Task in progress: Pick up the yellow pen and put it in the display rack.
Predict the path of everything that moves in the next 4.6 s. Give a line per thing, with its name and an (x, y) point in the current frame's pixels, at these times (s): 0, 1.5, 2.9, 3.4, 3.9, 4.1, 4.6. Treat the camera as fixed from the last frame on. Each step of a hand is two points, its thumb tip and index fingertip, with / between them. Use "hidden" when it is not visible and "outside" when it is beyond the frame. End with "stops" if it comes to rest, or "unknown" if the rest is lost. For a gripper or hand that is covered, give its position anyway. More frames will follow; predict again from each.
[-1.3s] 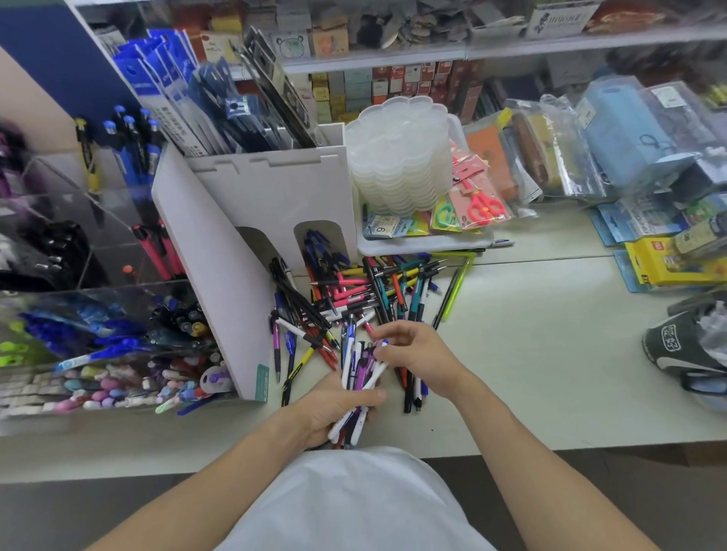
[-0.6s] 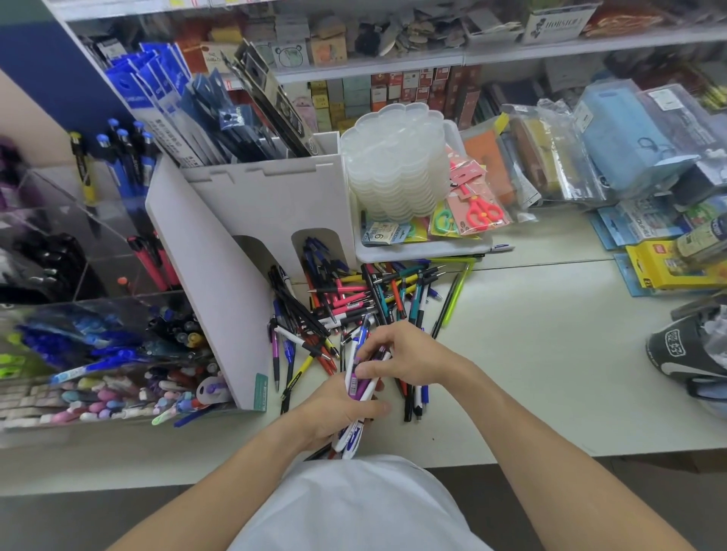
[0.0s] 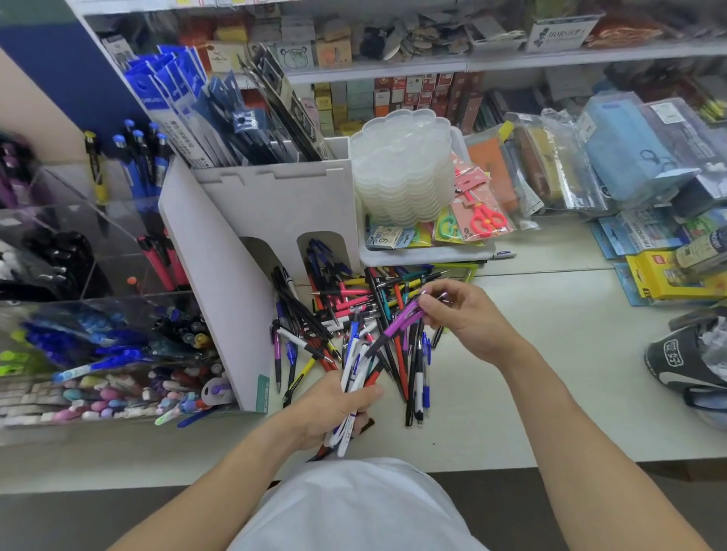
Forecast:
bunch of mostly white pens: (352, 386) outside outside outside (26, 371) outside outside
purple pens: (398, 323) (52, 211) (10, 182) stops
white pens with blue clips: hidden outside outside (32, 425) (100, 406) (86, 405) (66, 260)
blue pen: (353, 339) outside outside outside (30, 306) (4, 299) outside
red pen: hidden outside outside outside outside (4, 416) outside
left hand: (383, 392)/(363, 393) outside outside unknown
right hand: (419, 301)/(418, 300) (13, 193)/(29, 184) outside outside (57, 318)/(63, 316) (49, 311)/(47, 305) outside/(74, 252)

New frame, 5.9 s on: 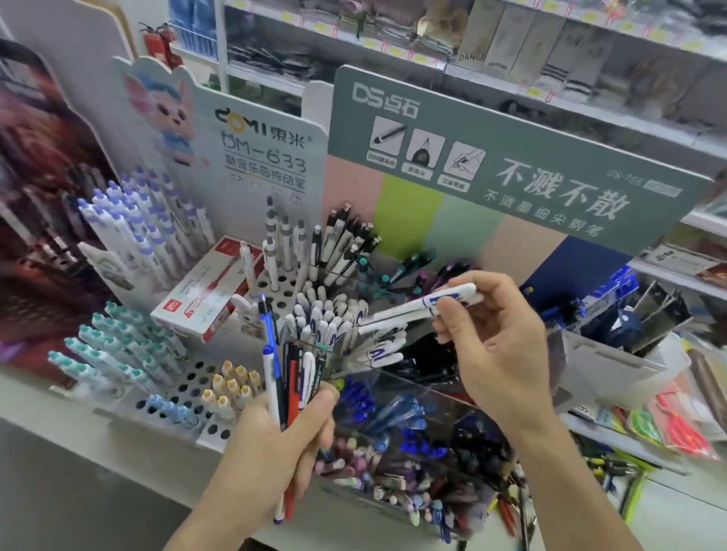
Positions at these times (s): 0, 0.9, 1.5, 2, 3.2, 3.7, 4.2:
bunch of mostly white pens: (286, 398) (390, 445) (390, 454) (400, 457) (418, 493) (356, 446) (334, 427)
white pens with blue clips: (418, 308) (376, 348) stops
white pens with blue clips: (304, 392) (388, 466) (483, 408) (389, 488) (398, 523) (473, 378) (354, 405)
blue pen: (270, 341) (395, 385) (389, 387) (388, 392) (433, 427) (343, 381) (319, 369)
red pen: (292, 432) (381, 500) (384, 512) (396, 510) hidden (361, 512) (347, 494)
teal pen: hidden hidden (407, 445) (420, 423) hidden (364, 410) hidden
left hand: (339, 408)/(339, 420) (401, 416)/(429, 455) (402, 418)/(418, 460) (428, 432)/(419, 468) (434, 445)/(455, 503) (371, 414)/(391, 431) (395, 400)/(363, 435)
right hand: (442, 301)/(445, 293) (401, 428)/(409, 418) (543, 403)/(557, 404) (439, 462)/(448, 462) (438, 458)/(447, 453) (558, 406)/(554, 400) (388, 491)/(404, 485)

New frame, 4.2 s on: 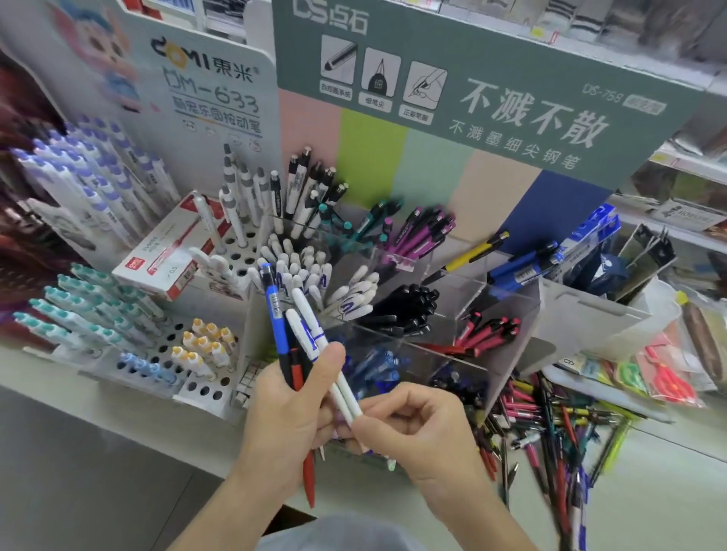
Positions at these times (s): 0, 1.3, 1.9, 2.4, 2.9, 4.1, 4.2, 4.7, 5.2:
bunch of mostly white pens: (293, 375) (281, 367) (307, 366) (343, 380) (388, 389) (405, 408) (388, 403) (386, 399) (408, 431)
white pens with blue clips: (325, 358) (374, 263) (341, 289) (344, 295) stops
blue pen: (276, 318) (282, 308) (308, 313) (349, 341) (590, 247) (520, 271) stops
red pen: (304, 437) (282, 430) (304, 423) (323, 451) (359, 440) (445, 404) (467, 383) (435, 342) (433, 341)
teal pen: hidden (301, 346) (324, 340) (363, 367) (393, 359) (409, 389) (394, 387) (392, 372) (427, 412)
black pen: hidden hidden hidden hidden (385, 351) (394, 395) (376, 390) (376, 390) (405, 412)
left hand: (355, 347)/(326, 383) (299, 335)/(325, 355) (320, 342)/(353, 351) (364, 379)/(391, 383) (417, 370)/(428, 358) (429, 403)/(436, 408) (417, 403)/(421, 403) (400, 410)/(421, 394) (434, 438)/(447, 448)
right hand: (347, 434)/(363, 428) (376, 244)/(383, 237) (351, 286)/(346, 265) (371, 297)/(363, 283) (658, 235)/(692, 234) (512, 363)/(515, 357) (553, 351)/(556, 351) (465, 352)/(479, 345) (449, 383)/(451, 353)

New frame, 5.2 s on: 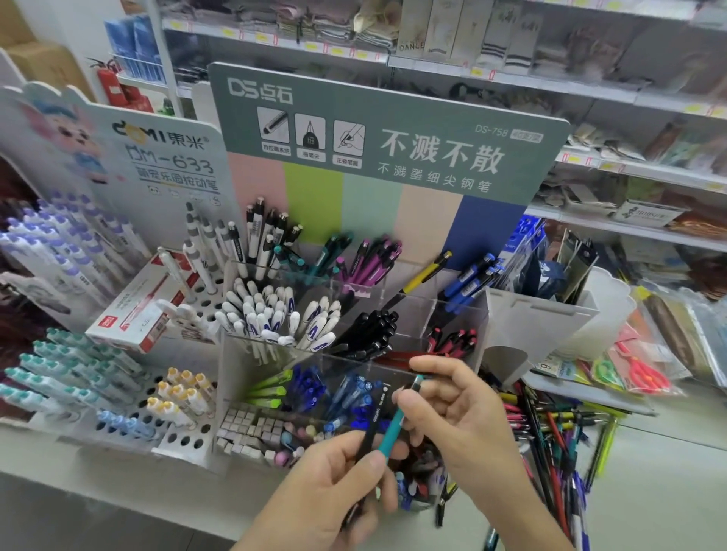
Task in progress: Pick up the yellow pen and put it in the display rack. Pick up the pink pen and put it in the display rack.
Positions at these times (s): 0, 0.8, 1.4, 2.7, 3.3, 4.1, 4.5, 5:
teal pen: (394, 429) (317, 265) (327, 257) (327, 257) hidden hidden hidden hidden
black pen: (373, 432) (312, 352) (411, 332) (390, 341) hidden hidden hidden hidden
bunch of mostly dark pens: hidden hidden hidden hidden (563, 494) (559, 490) (576, 508) (542, 476)
left hand: (396, 452)/(411, 461) (300, 387)/(322, 371) (368, 354)/(364, 311) (518, 472)/(521, 472) outside (499, 525)/(486, 510) (488, 497)/(488, 494) (515, 472)/(511, 489)
right hand: (404, 397)/(407, 368) (327, 255)/(324, 232) (429, 317)/(420, 317) (579, 459)/(585, 456) (548, 536)/(586, 510) (554, 522)/(564, 530) (574, 525)/(574, 523) (525, 460)/(556, 451)

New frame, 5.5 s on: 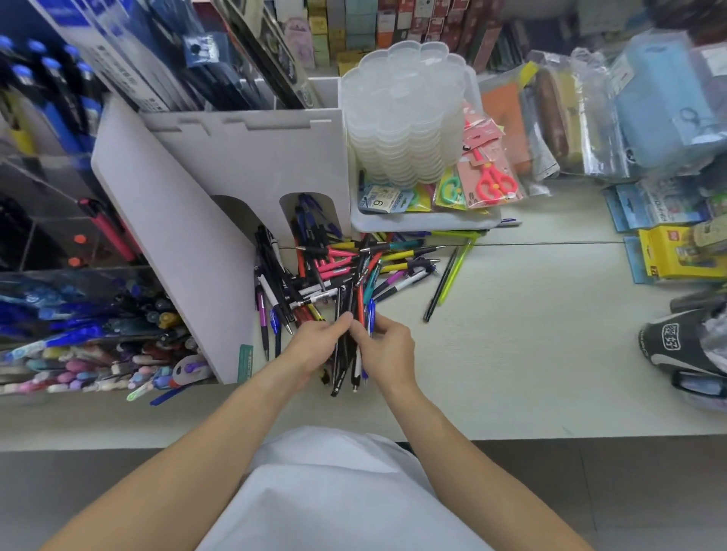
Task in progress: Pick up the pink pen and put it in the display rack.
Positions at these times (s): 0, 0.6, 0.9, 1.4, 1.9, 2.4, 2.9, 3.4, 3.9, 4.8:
bunch of mostly dark pens: (350, 335) (329, 351) (330, 359) (332, 354) (361, 338) (342, 373) (344, 388) (335, 357) (177, 406) outside
teal pens: hidden hidden hidden (367, 310) (382, 279) (353, 326) (348, 375) (337, 326) (210, 376) outside
white pen with black grip: hidden hidden hidden hidden hidden hidden hidden (344, 386) (173, 472) outside
left hand: (349, 311)/(354, 326) (336, 343)/(344, 350) (348, 350)/(345, 372) (346, 384)/(332, 383) (384, 367)/(376, 366) (372, 393)/(364, 384) (366, 407)/(364, 395) (364, 350)/(366, 342) (218, 411)/(243, 382) outside/(17, 379)
right hand: (354, 320)/(353, 318) (337, 359)/(335, 355) (322, 379)/(342, 366) (337, 321)/(375, 289) (349, 286)/(385, 243) (356, 313)/(349, 297) (343, 336)/(347, 325) (344, 320)/(358, 281) (188, 353)/(184, 294) outside

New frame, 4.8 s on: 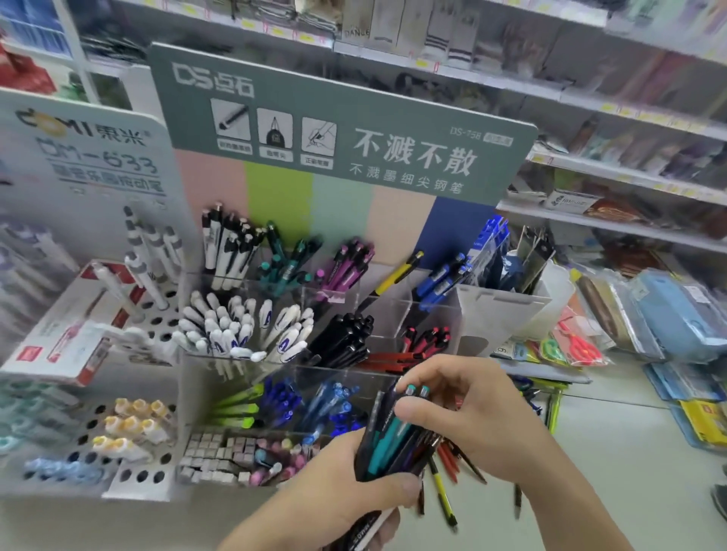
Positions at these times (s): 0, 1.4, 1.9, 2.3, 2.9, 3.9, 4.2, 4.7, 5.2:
bunch of mostly dark pens: (386, 460) (265, 435) (267, 439) (234, 439) (232, 444) (313, 456) (325, 460) (308, 446) (261, 422)
teal pens: (393, 437) (294, 247) (294, 259) (284, 259) (276, 260) (285, 263) stops
white pen with black grip: (373, 525) (274, 456) (274, 455) (245, 454) (243, 453) (337, 454) (372, 443) (405, 421) (353, 372)
left hand: (421, 479)/(424, 454) (308, 428)/(314, 397) (304, 429)/(315, 395) (269, 424)/(286, 392) (270, 414)/(277, 386) (338, 410)/(364, 441) (367, 447)/(385, 433) (370, 450)/(355, 433) (312, 377)/(304, 403)
right hand: (393, 403)/(399, 396) (322, 229)/(299, 217) (308, 240)/(307, 228) (283, 286)/(301, 236) (236, 286)/(271, 217) (342, 395)/(350, 396) (385, 388)/(383, 380) (421, 405)/(452, 399) (344, 414)/(339, 403)

